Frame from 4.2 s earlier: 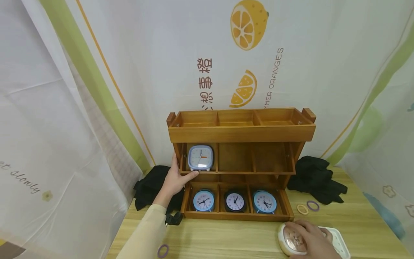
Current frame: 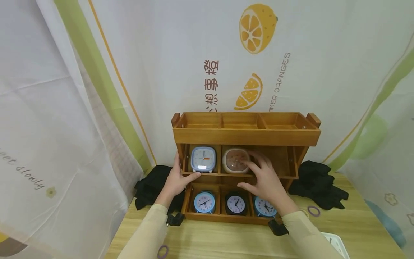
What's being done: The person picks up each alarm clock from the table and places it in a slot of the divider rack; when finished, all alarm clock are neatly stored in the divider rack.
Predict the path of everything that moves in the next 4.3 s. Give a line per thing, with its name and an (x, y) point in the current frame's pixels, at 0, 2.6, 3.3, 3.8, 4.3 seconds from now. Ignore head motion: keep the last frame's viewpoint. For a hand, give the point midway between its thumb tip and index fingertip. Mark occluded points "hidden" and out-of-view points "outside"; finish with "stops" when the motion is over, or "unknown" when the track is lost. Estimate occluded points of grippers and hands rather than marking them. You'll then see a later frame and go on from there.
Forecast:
white square alarm clock: (333, 246) (324, 243) (302, 195) (286, 176) hidden
right hand: (240, 175) (318, 241) (295, 197) (280, 179) unknown

